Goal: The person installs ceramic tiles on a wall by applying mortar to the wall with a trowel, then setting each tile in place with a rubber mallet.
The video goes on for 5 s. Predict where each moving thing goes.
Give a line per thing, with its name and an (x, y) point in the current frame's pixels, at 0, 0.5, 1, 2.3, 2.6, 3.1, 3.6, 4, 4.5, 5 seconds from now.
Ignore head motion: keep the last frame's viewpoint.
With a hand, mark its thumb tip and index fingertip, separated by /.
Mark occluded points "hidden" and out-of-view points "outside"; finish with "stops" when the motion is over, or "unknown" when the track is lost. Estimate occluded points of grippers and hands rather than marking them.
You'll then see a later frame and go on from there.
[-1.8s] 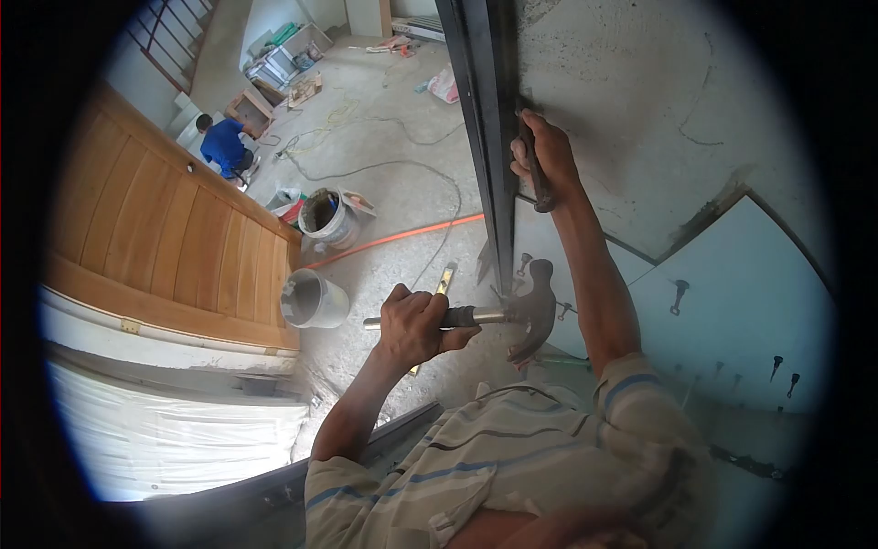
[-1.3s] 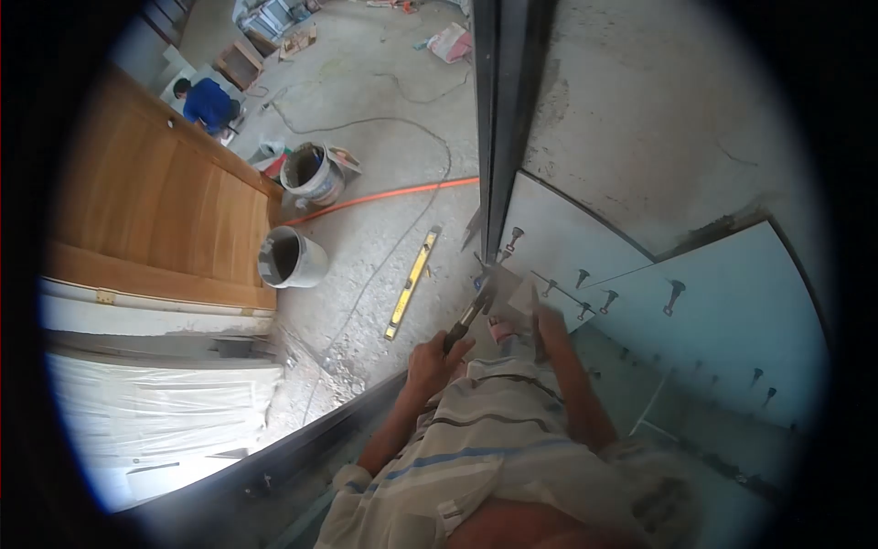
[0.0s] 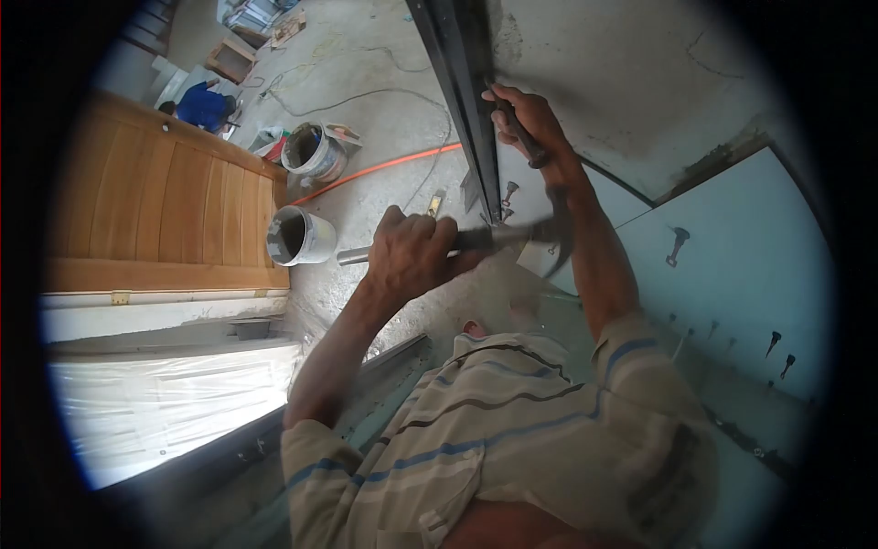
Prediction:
claw hammer: (501, 236) (492, 266) (481, 254) (403, 272) (401, 272) (412, 292) (436, 269) (413, 318) (378, 334) (393, 329)
steel chisel: (517, 128) (514, 128) (529, 138) (483, 202) (476, 211) (491, 211) (451, 281) (423, 324) (384, 329) hidden
left hand: (483, 258)/(441, 246) (484, 268)/(451, 253) (471, 271)/(436, 267) (407, 296)/(398, 311) (411, 297)/(406, 314) (429, 312)/(424, 333) (468, 297)/(463, 293) (433, 338)/(429, 338) (391, 342)/(391, 340) (403, 330)/(406, 332)
right hand: (498, 87)/(486, 100) (493, 86)/(485, 99) (516, 104)/(505, 118) (485, 172)/(481, 179) (481, 180)/(477, 187) (493, 172)/(482, 179) (458, 262)/(459, 264) (588, 195)/(613, 174) (485, 142)/(493, 116) (488, 155)/(500, 116)

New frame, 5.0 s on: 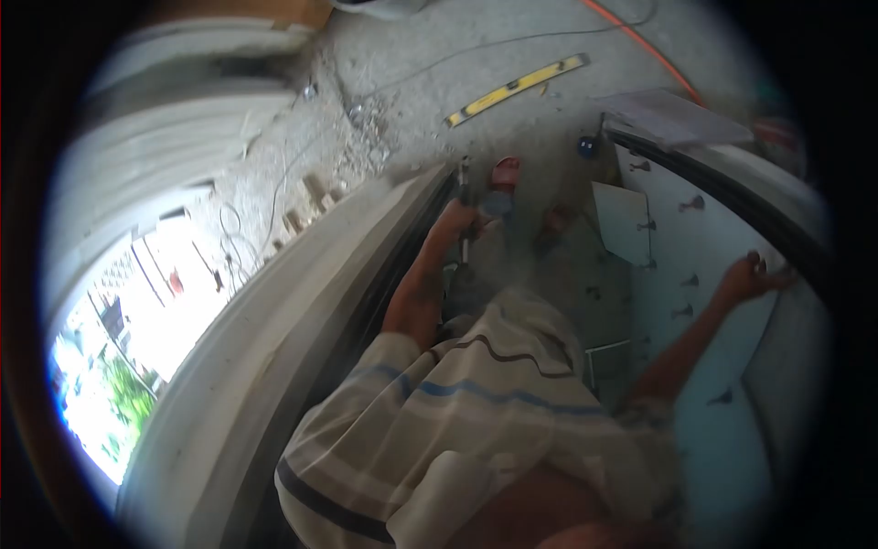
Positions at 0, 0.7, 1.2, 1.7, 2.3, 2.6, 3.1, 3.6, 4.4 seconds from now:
claw hammer: (464, 199) (434, 150) (438, 128) (438, 128) (438, 128) (438, 128) hidden hidden hidden
loose ceramic tile: (623, 222) (623, 222) (622, 221) (613, 224) (594, 254) (635, 304) (754, 412) (785, 403) (786, 393)
left hand: (478, 214)/(480, 219) (448, 151)/(447, 154) (472, 164)/(452, 158) (502, 190)/(486, 183) (611, 260)/(627, 246) (665, 350)/(674, 345) (768, 476)/(786, 470) (796, 463)/(814, 454) (809, 447)/(826, 444)
right hand: (756, 253)/(796, 273) (622, 254)/(630, 253) (628, 237)/(650, 234) (617, 248)/(635, 242) (614, 272)/(613, 269) (662, 362)/(664, 352) (732, 507)/(738, 503) (759, 496)/(768, 492) (775, 481)/(784, 477)

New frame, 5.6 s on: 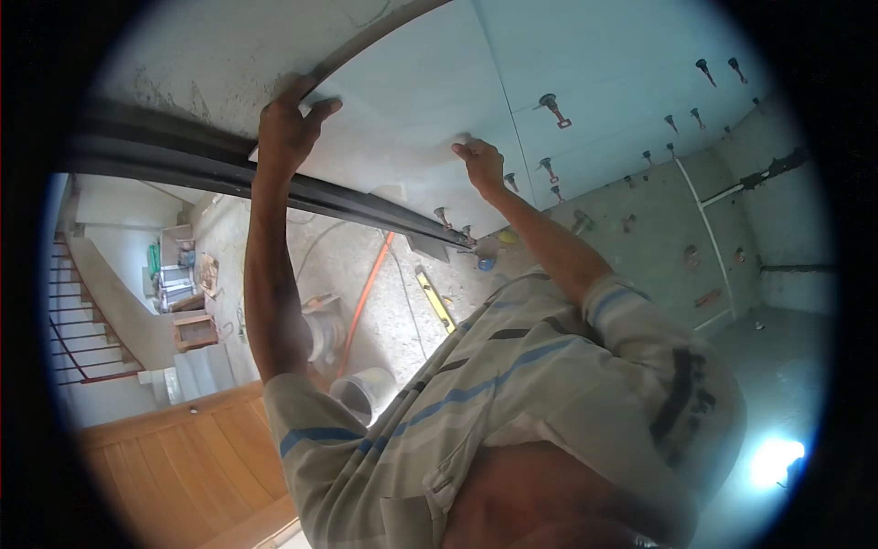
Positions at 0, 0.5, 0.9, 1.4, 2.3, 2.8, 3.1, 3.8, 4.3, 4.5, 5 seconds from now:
loose ceramic tile: (405, 110) (387, 118) (392, 113) (402, 107) (397, 99) (401, 97) (398, 107) (403, 97) stops
left hand: (336, 101)/(323, 79) (318, 90)/(312, 75) (313, 88)/(309, 80) (318, 87)/(314, 76) (314, 88)/(314, 70) (313, 88)/(316, 71) (307, 92)/(314, 73) (307, 96)/(318, 75) (318, 91)/(318, 71) (317, 87)/(315, 71) (319, 83)/(317, 70)
right hand: (456, 144)/(466, 150) (435, 151)/(450, 156) (436, 149)/(446, 155) (476, 130)/(474, 146) (428, 155)/(432, 160) (407, 168)/(422, 176) (396, 175)/(409, 181) (399, 178)/(413, 178) (403, 170)/(413, 171) (450, 145)/(446, 148) (508, 114)/(499, 134)

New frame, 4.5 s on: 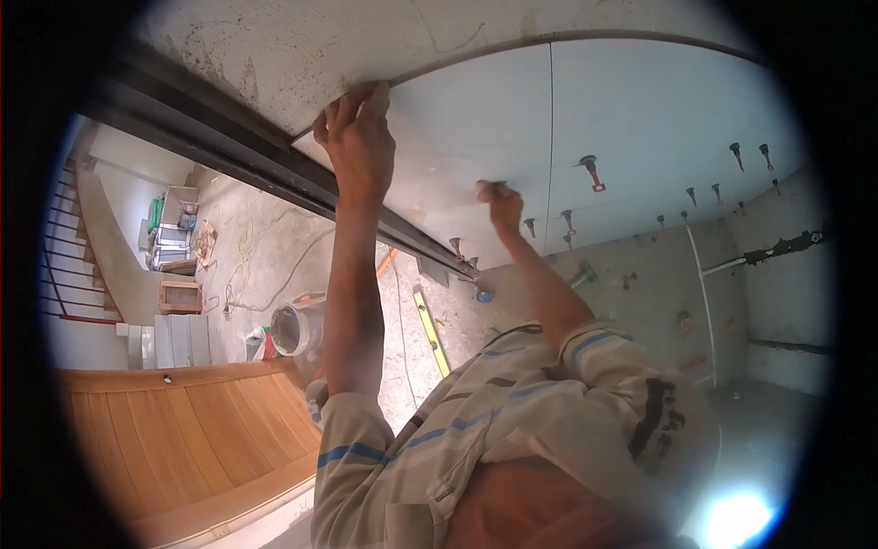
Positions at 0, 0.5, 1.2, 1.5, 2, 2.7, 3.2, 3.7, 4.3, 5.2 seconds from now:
loose ceramic tile: (456, 135) (460, 133) (459, 134) (459, 130) (454, 132) (456, 135) (467, 142) (457, 153) (443, 281) (306, 391)
left hand: (382, 104)/(383, 86) (385, 100)/(386, 86) (387, 103)/(388, 86) (389, 100)/(389, 84) (388, 99)/(389, 86) (387, 100)/(388, 83) (378, 110)/(382, 91) (398, 117)/(384, 94) (388, 297)/(383, 279) (307, 392)/(297, 391)
right hand: (485, 184)/(480, 186) (548, 166)/(535, 184) (553, 166)/(537, 183) (557, 165)/(539, 183) (550, 167)/(539, 184) (547, 160)/(538, 182) (543, 167)/(534, 174) (523, 178)/(510, 198) (502, 274)/(488, 266) (304, 385)/(308, 387)

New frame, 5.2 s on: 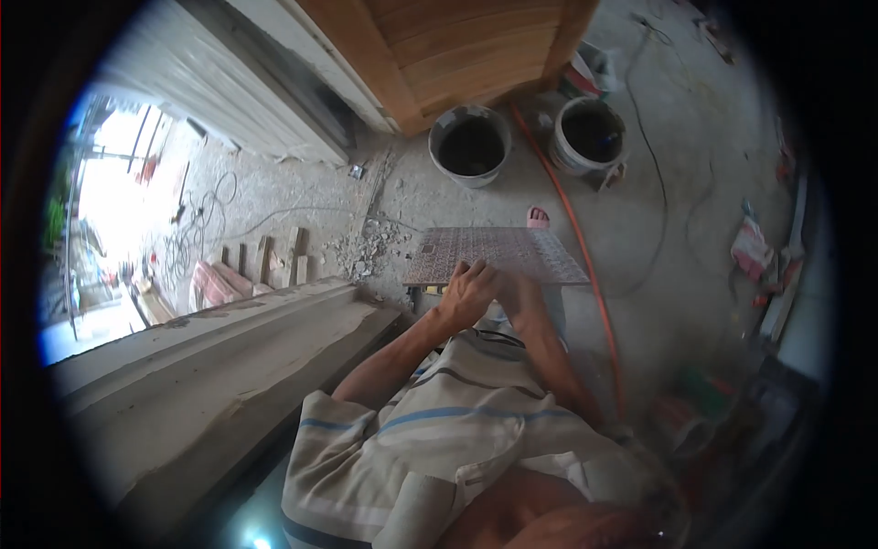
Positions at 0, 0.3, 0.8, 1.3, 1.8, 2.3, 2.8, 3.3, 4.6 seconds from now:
loose ceramic tile: (494, 255) (494, 167) (474, 135) (475, 143) stops
blue-handled trowel: hidden (604, 134) (604, 134) (604, 134) (599, 131) (594, 128) (587, 140) hidden (520, 128)
left hand: (488, 300)/(497, 281) (494, 200)/(501, 183) (487, 159)/(487, 148) (539, 152)/(538, 146) (600, 139)/(599, 142) (595, 128)/(594, 133) (592, 146)/(589, 147) (577, 162)/(574, 163) (528, 135)/(522, 135)
right hand: (504, 274)/(498, 275) (506, 190)/(499, 190) (493, 151)/(486, 154) (529, 170)/(525, 176) (640, 213)/(642, 212) (641, 214)/(642, 216) (641, 212)/(642, 216) (642, 211)/(644, 214) (621, 211)/(623, 213)

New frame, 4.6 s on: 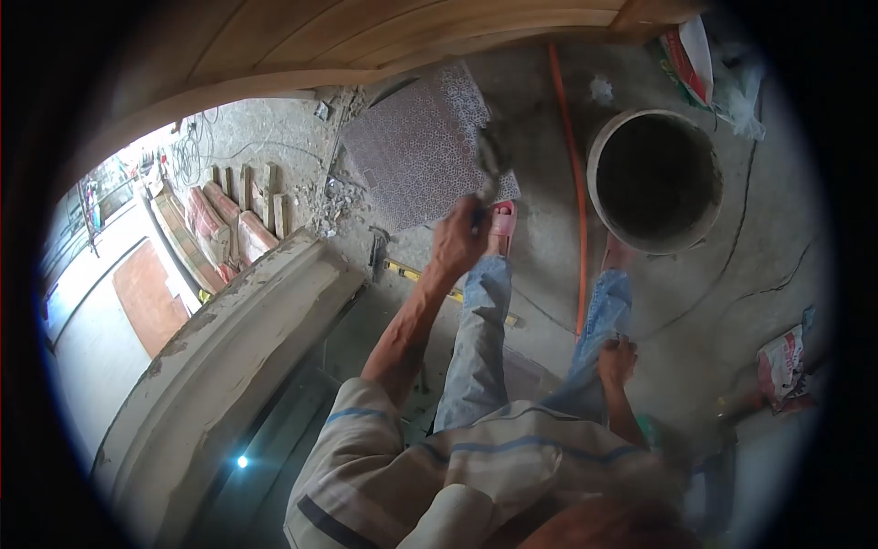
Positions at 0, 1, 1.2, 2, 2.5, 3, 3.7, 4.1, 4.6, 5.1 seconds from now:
loose ceramic tile: (428, 148) (428, 148) (428, 148) (425, 149) (426, 149) (443, 151) (448, 152) (439, 152) (415, 156) (412, 155)
blue-handled trowel: (488, 176) (408, 135) (403, 134) (374, 188) (359, 199) (374, 206) (376, 194) (373, 198) (372, 210) (401, 149)
left hand: (488, 214)/(478, 206) (400, 154)/(389, 151) (386, 157)/(375, 155) (367, 211)/(366, 235) (352, 222)/(354, 243) (367, 226)/(369, 248) (365, 215)/(369, 237) (365, 222)/(370, 236) (364, 236)/(368, 256) (393, 164)/(383, 167)
right hand: (614, 341)/(622, 335) (597, 345)/(609, 338) (590, 344)/(602, 338) (496, 158)/(509, 134) (485, 157)/(499, 131) (509, 174)/(524, 154) (507, 171)/(517, 142) (506, 174)/(518, 135) (525, 204)/(519, 172) (520, 323)/(533, 296)

